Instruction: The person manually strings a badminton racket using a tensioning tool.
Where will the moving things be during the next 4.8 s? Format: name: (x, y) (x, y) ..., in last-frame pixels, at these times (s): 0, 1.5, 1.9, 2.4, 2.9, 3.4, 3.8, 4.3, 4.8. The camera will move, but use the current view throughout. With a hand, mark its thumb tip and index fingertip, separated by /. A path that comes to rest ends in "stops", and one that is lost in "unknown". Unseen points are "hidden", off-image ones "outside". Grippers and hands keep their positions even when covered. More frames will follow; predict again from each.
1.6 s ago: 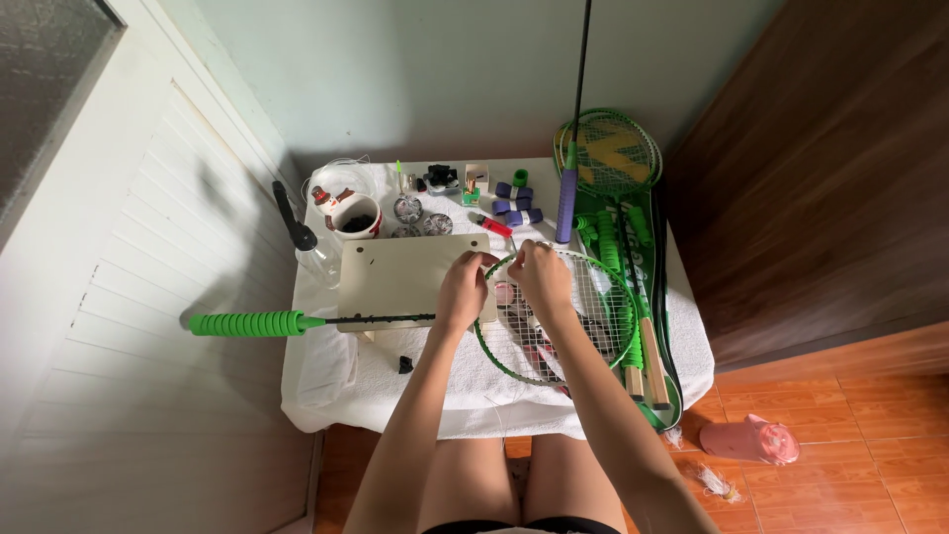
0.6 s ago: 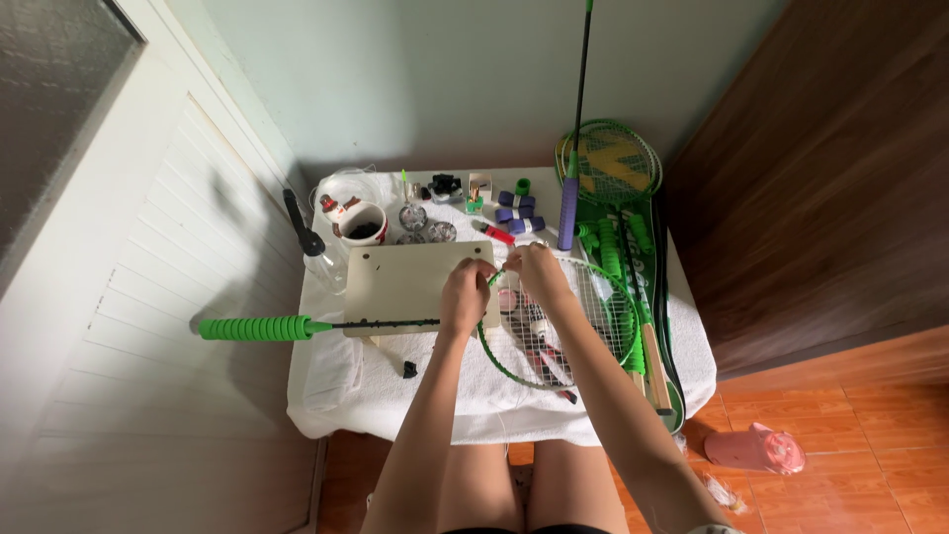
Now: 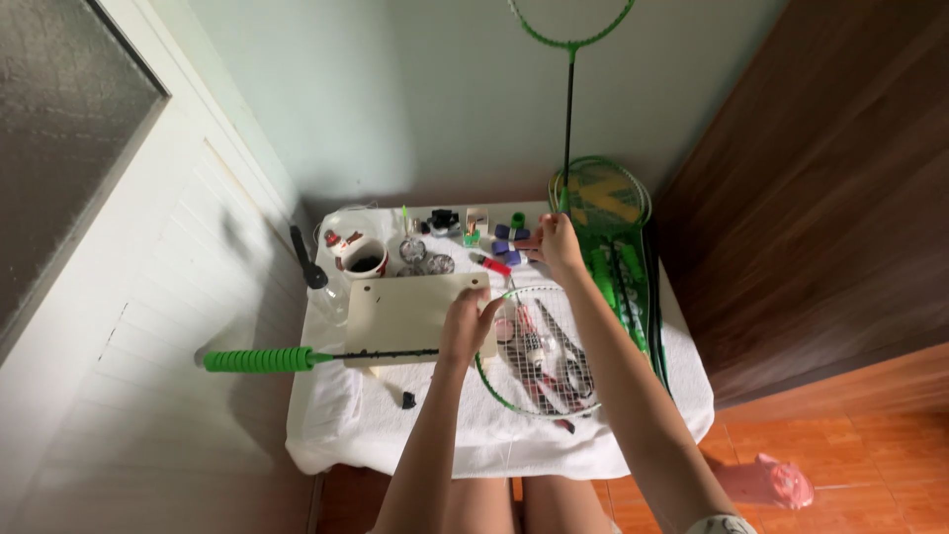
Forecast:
white racket string: (537, 249) (518, 251) (603, 243) (542, 241) (491, 263) (503, 258) (506, 277) stops
left hand: (497, 298)/(485, 288) (497, 287)/(492, 299) (499, 288)/(496, 299) (498, 288)/(494, 298) (498, 287)/(496, 291) (497, 290)/(492, 299) (494, 320)/(504, 312) (497, 359)/(505, 360) (495, 335)/(502, 338)
right hand: (546, 215)/(538, 222) (509, 269)/(508, 267) (512, 267)/(518, 263) (529, 241)/(547, 216) (496, 262)/(484, 269) (506, 260)/(505, 265) (512, 256)/(508, 260) (512, 259)/(509, 269) (513, 262)/(510, 270)

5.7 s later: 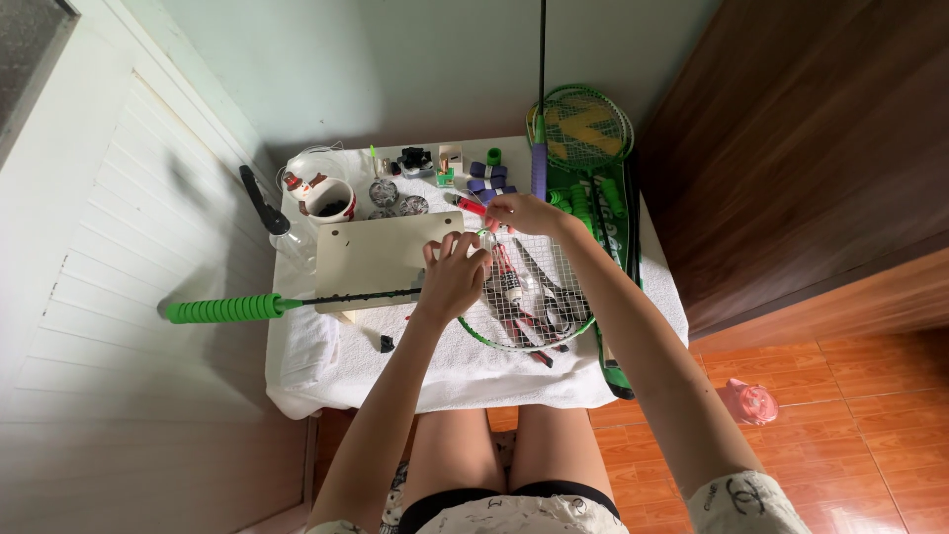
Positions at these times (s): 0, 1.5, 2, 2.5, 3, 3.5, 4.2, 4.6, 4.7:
white racket string: (486, 230) (489, 229) (491, 221) (481, 209) (462, 218) (550, 169) (543, 154) (551, 175) (556, 169)
left hand: (477, 267)/(483, 268) (474, 300)/(490, 303) (471, 286)/(480, 278) (484, 227)/(478, 222) (460, 224)/(455, 224) (443, 346)/(456, 352) (478, 315)/(498, 311) (472, 257)/(489, 237) (465, 258)/(485, 236)
right hand: (487, 210)/(488, 222) (486, 207)/(487, 221) (511, 172)/(517, 143) (463, 175)/(449, 164) (468, 216)/(468, 209) (485, 219)/(478, 223) (476, 213)/(476, 216) (477, 220)/(478, 224) (479, 220)/(479, 223)

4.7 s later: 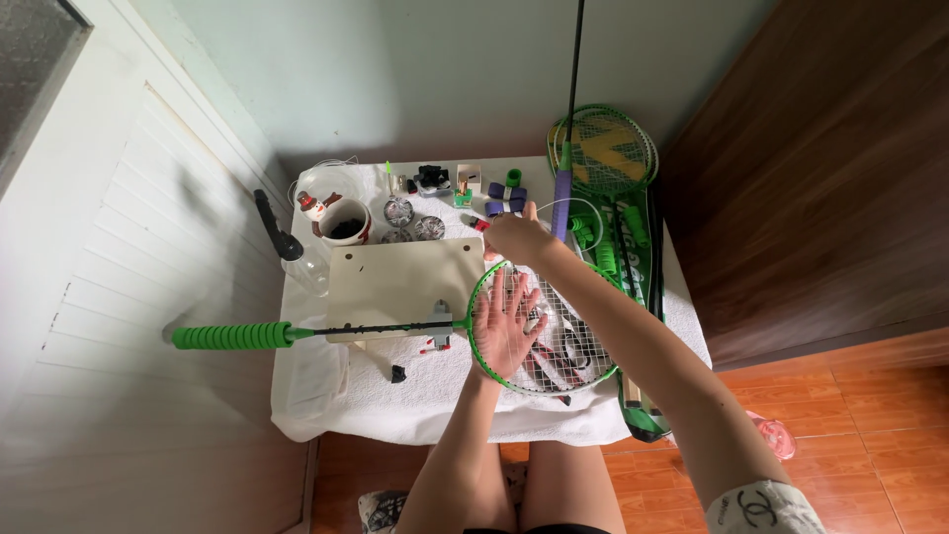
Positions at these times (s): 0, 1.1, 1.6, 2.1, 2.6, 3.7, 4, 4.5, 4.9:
white racket string: (578, 200) (572, 215) (574, 219) (542, 187) (524, 174) (521, 179) (508, 157) (502, 158) (499, 158)
left hand: (481, 296)/(501, 270) (475, 295)/(501, 269) (475, 296)/(500, 271) (473, 299)/(501, 272) (465, 311)/(493, 282) (453, 319)/(494, 291) (453, 321)/(495, 293) (456, 319)/(500, 294) (454, 324)/(489, 298)
right hand: (495, 250)/(494, 254) (499, 255)/(495, 259) (493, 260)/(497, 265) (494, 285)/(494, 279) (492, 287)/(496, 273) (491, 298)/(494, 297) (486, 301)/(490, 300) (494, 298)/(499, 287) (500, 301)/(506, 284)

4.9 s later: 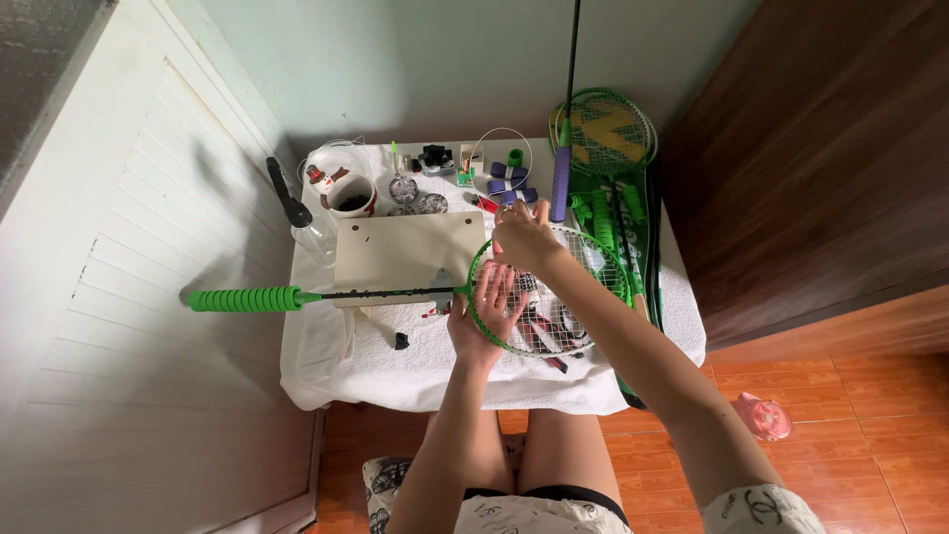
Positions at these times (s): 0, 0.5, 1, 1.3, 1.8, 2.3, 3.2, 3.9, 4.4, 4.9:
white racket string: (501, 129) (502, 127) (500, 137) (499, 135) (498, 134) (498, 135) (486, 130) (488, 133) stops
left hand: (456, 286)/(490, 263) (454, 291)/(490, 268) (455, 293)/(492, 272) (452, 296)/(481, 271) (450, 297)/(480, 272) (452, 299)/(490, 278) (455, 296)/(490, 278) (464, 297)/(486, 283) (464, 298)/(486, 281) (464, 300)/(493, 286)
right hand: (501, 267)/(506, 252) (486, 271)/(490, 268) (488, 276)/(491, 269) (494, 275)/(498, 264) (494, 269)/(495, 249) (492, 287)/(492, 283) (490, 279)/(497, 273) (489, 291)/(493, 286) (484, 287)/(486, 288) (490, 288)/(499, 281)

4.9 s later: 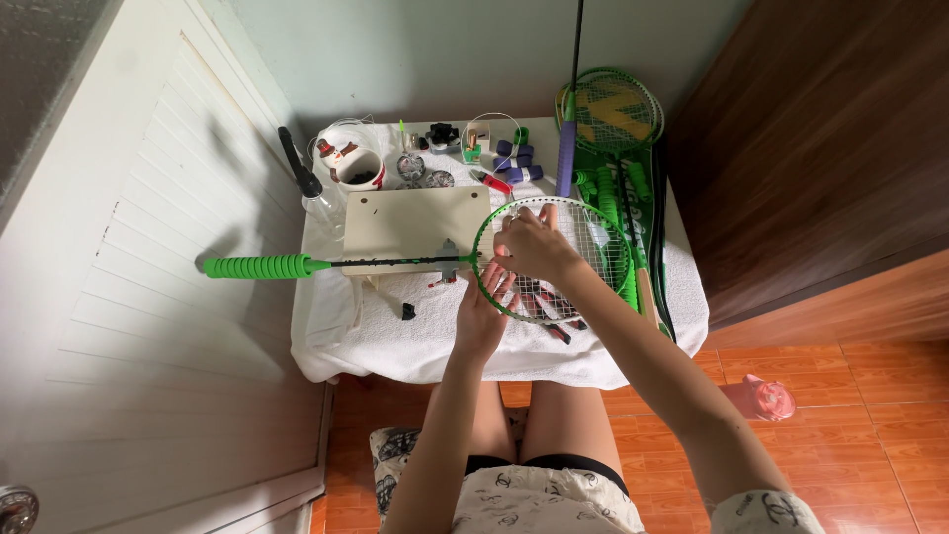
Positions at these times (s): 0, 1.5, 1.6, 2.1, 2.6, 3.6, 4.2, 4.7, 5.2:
left hand: (469, 275)/(498, 263) (472, 284)/(491, 271) (473, 284)/(496, 272) (473, 288)/(489, 278) (479, 290)/(489, 284) (474, 285)/(494, 282) (477, 290)/(495, 283) stops
right hand: (495, 263)/(504, 257) (493, 274)/(499, 268) (496, 273)/(501, 267) (495, 277)/(497, 269) (499, 276)/(492, 275) (498, 283)/(499, 273) (499, 281)/(508, 273) (508, 268)/(505, 266) (507, 273)/(511, 271)

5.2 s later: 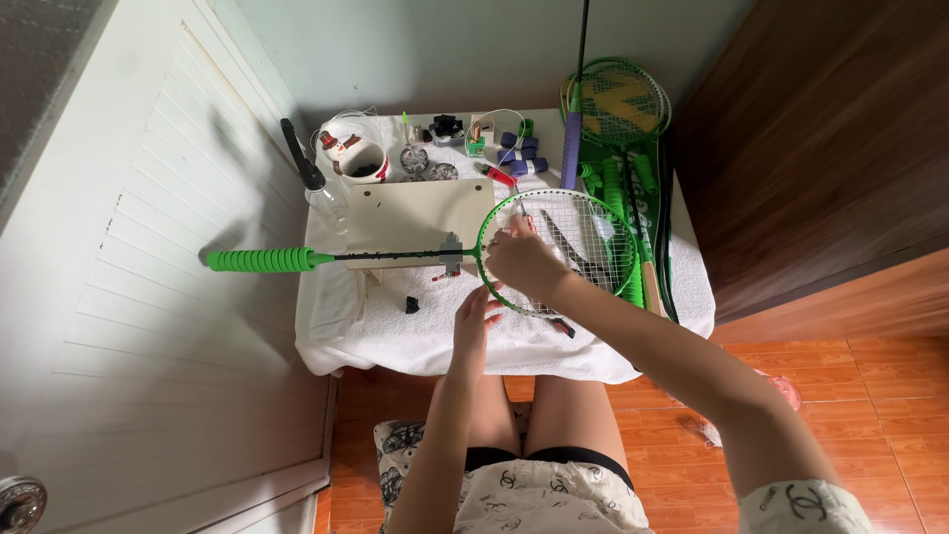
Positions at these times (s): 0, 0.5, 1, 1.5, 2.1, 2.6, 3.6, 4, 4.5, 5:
white racket string: (501, 110) (498, 109) (499, 110) (516, 128) (507, 119) (503, 127) (507, 129) stops
left hand: (484, 290)/(496, 283) (480, 289)/(494, 286) (482, 287)/(495, 285) (484, 289)/(503, 287) (523, 319)/(530, 336) (483, 308)/(492, 303) (493, 297)/(507, 301) (494, 296)/(507, 295) (492, 295)/(507, 296) (515, 323)/(529, 331)
right hand: (508, 271)/(512, 269) (507, 289)/(504, 286) (503, 284)/(501, 280) (521, 323)/(512, 321) (537, 315)/(518, 295) (518, 278)/(520, 273) (514, 304)/(510, 299) (508, 301)/(502, 294) (516, 298)/(512, 294) (532, 350)/(525, 346)

